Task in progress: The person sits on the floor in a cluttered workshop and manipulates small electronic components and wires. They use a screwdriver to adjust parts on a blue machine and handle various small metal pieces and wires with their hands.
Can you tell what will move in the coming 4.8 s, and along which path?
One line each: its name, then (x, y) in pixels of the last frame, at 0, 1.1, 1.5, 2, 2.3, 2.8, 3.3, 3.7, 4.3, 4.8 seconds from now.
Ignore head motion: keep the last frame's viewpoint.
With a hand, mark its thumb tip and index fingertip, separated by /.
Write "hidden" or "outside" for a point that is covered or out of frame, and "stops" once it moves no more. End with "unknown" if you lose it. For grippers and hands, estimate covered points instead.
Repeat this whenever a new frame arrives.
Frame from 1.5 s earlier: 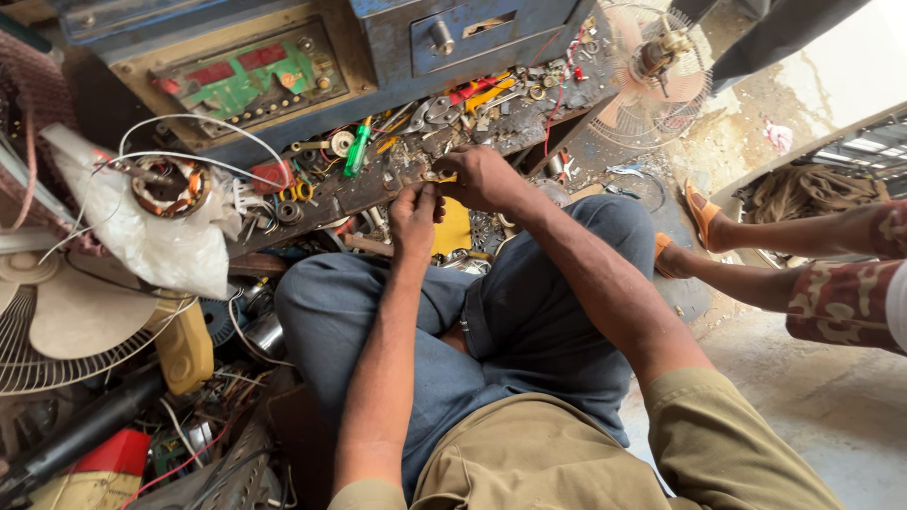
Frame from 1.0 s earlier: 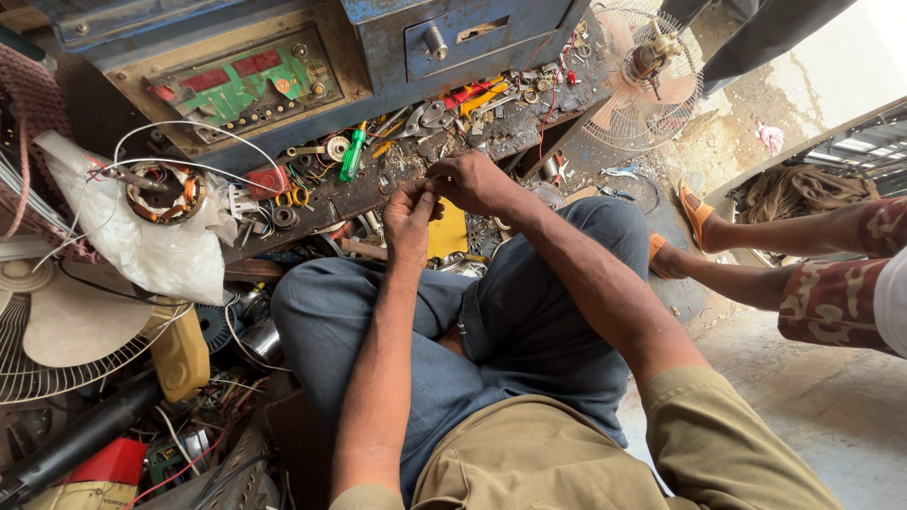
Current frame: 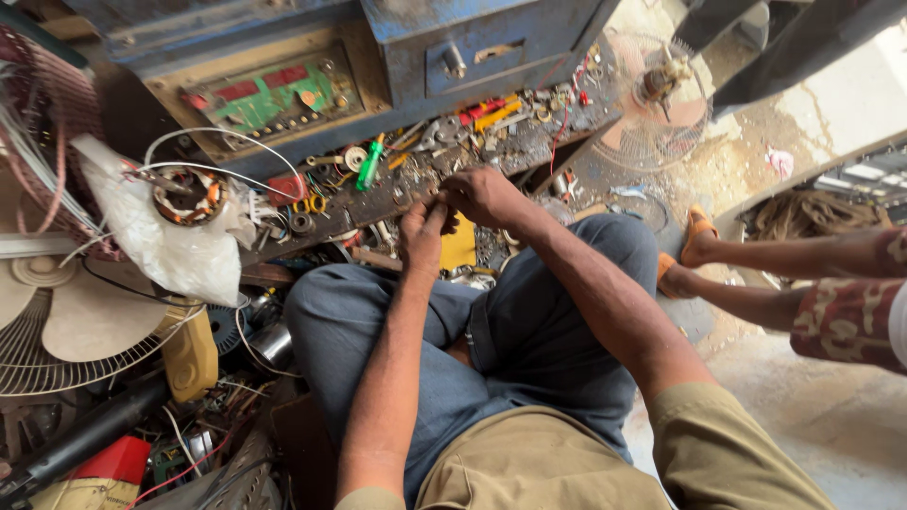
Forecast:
left hand: (441, 200)/(447, 198) (438, 201)/(440, 202) (435, 201)/(440, 196) (413, 192)/(416, 198) (406, 192)/(410, 193) (406, 197)/(406, 199) (402, 197)/(400, 195) (411, 201)/(415, 198) (425, 203)/(426, 200) (435, 200)/(429, 195)
right hand: (444, 196)/(445, 189) (443, 207)/(439, 192) (438, 198)/(436, 188) (465, 204)/(470, 173) (755, 236)/(791, 222) (602, 324)/(613, 295) (593, 327)/(604, 321) (594, 281)/(612, 236) (465, 306)/(454, 284) (458, 314)/(458, 291)

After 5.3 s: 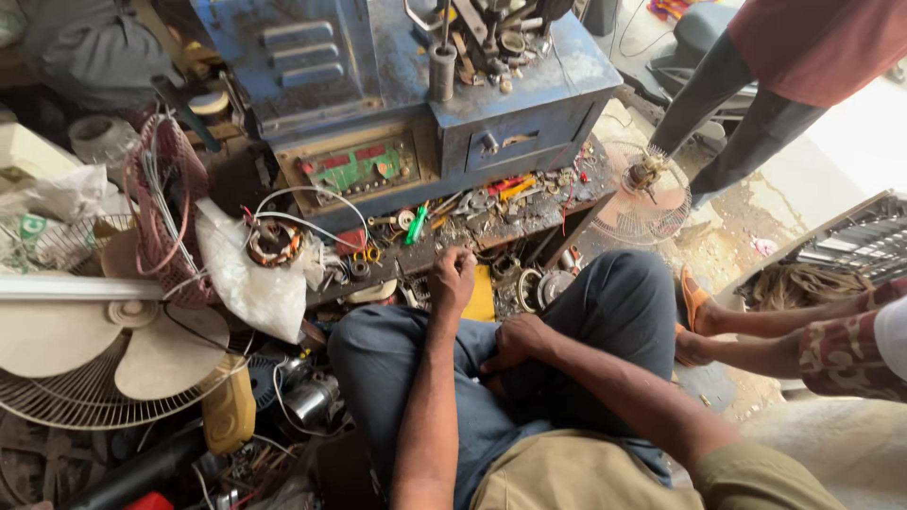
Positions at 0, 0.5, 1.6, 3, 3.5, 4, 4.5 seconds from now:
left hand: (473, 255)/(467, 252) (486, 264)/(480, 260) (513, 279)/(504, 251) (513, 282)/(511, 253) (480, 304)/(470, 291) (483, 269)/(472, 270) (500, 273)/(496, 254)
right hand: (486, 370)/(516, 349) (480, 329)/(486, 320) (484, 333)/(470, 289) (483, 343)/(481, 271) (472, 348)/(478, 327) (474, 335)/(468, 282) (477, 340)/(466, 293)

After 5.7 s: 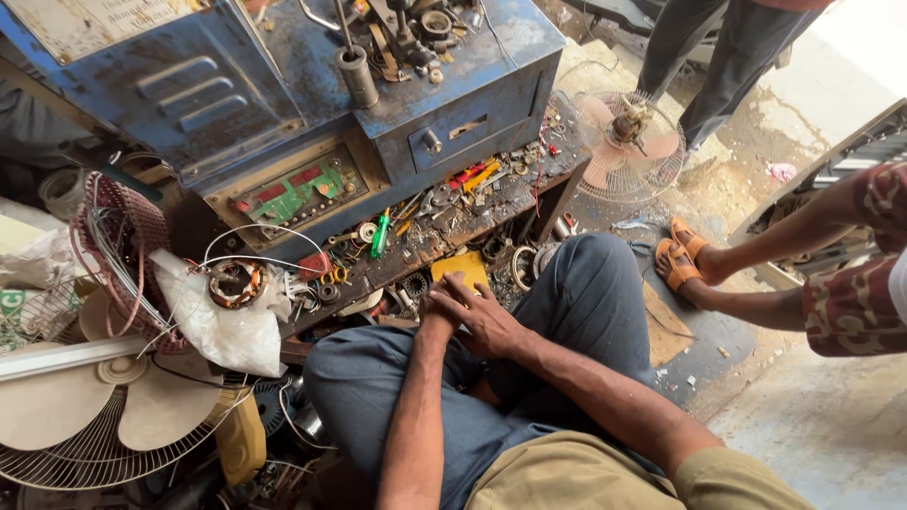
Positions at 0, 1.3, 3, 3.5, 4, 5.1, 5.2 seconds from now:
steel rod shaft: hidden hidden hidden (488, 193) (493, 144) (453, 142) (449, 144)
left hand: (464, 289)/(461, 281) (454, 304)/(449, 288) (481, 309)/(470, 297) (474, 317)/(461, 304) (479, 319)/(468, 308) stops
right hand: (456, 333)/(433, 291) (456, 323)/(446, 279) (524, 108)/(520, 125) (485, 181)/(481, 175) (493, 178)/(492, 152) (473, 190)/(462, 166) (473, 191)/(462, 168)

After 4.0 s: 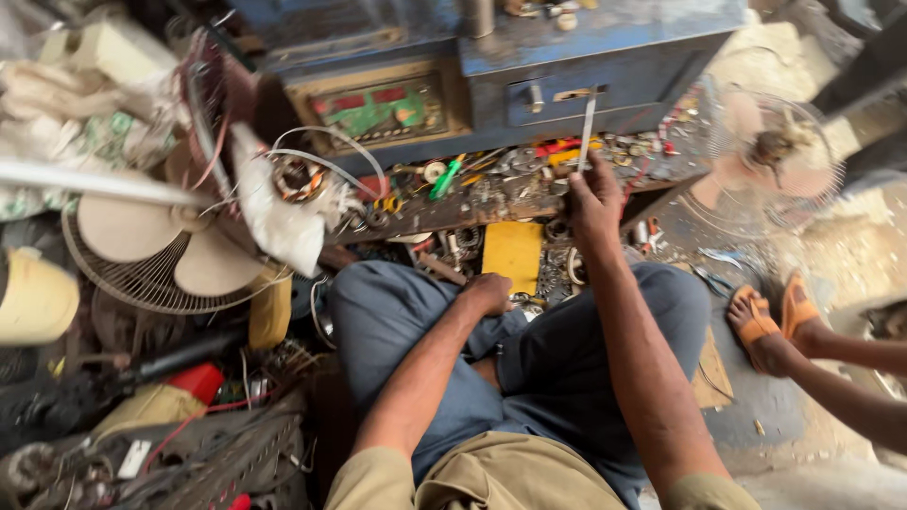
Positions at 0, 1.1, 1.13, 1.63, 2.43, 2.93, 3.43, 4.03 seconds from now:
steel rod shaft: (585, 140) (541, 128) (537, 129) (567, 135) (546, 140) (562, 132) (580, 117) (535, 148)
beige plastic ring-shaped part: hidden hidden hidden hidden hidden hidden (354, 37) (504, 177)
left hand: (510, 308)/(503, 292) (515, 307)/(509, 290) (515, 307)/(509, 290) (526, 266)/(524, 242) (303, 110)/(295, 102) (308, 59)/(303, 48) (335, 39)/(340, 9) (500, 195)/(494, 160)
right hand: (572, 177)/(582, 148) (545, 186)/(542, 157) (545, 187)/(542, 159) (565, 182)/(568, 169) (539, 183)/(543, 170) (551, 171)/(554, 164) (564, 158)/(568, 148) (508, 183)/(514, 169)

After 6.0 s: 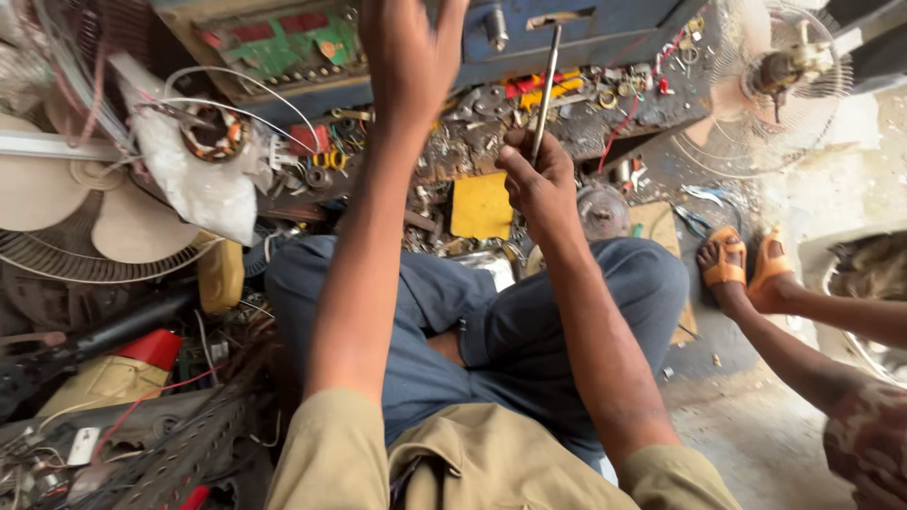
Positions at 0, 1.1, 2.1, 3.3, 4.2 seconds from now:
steel rod shaft: (546, 99) (438, 221) (420, 201) hidden (461, 195)
thin grey wire: hidden hidden (516, 125) hidden (591, 216)
right hand: (508, 154)/(512, 144) (646, 38)/(669, 22) (549, 207)/(551, 204) (502, 228)/(506, 223) (542, 177)/(532, 167)

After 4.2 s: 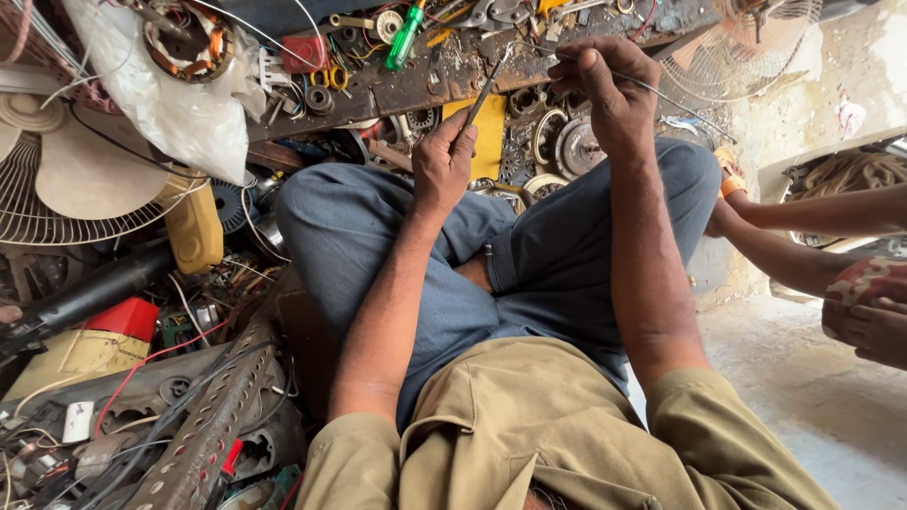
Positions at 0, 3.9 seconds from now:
left hand: (473, 126)/(472, 105) outside
right hand: (587, 57)/(572, 50) outside

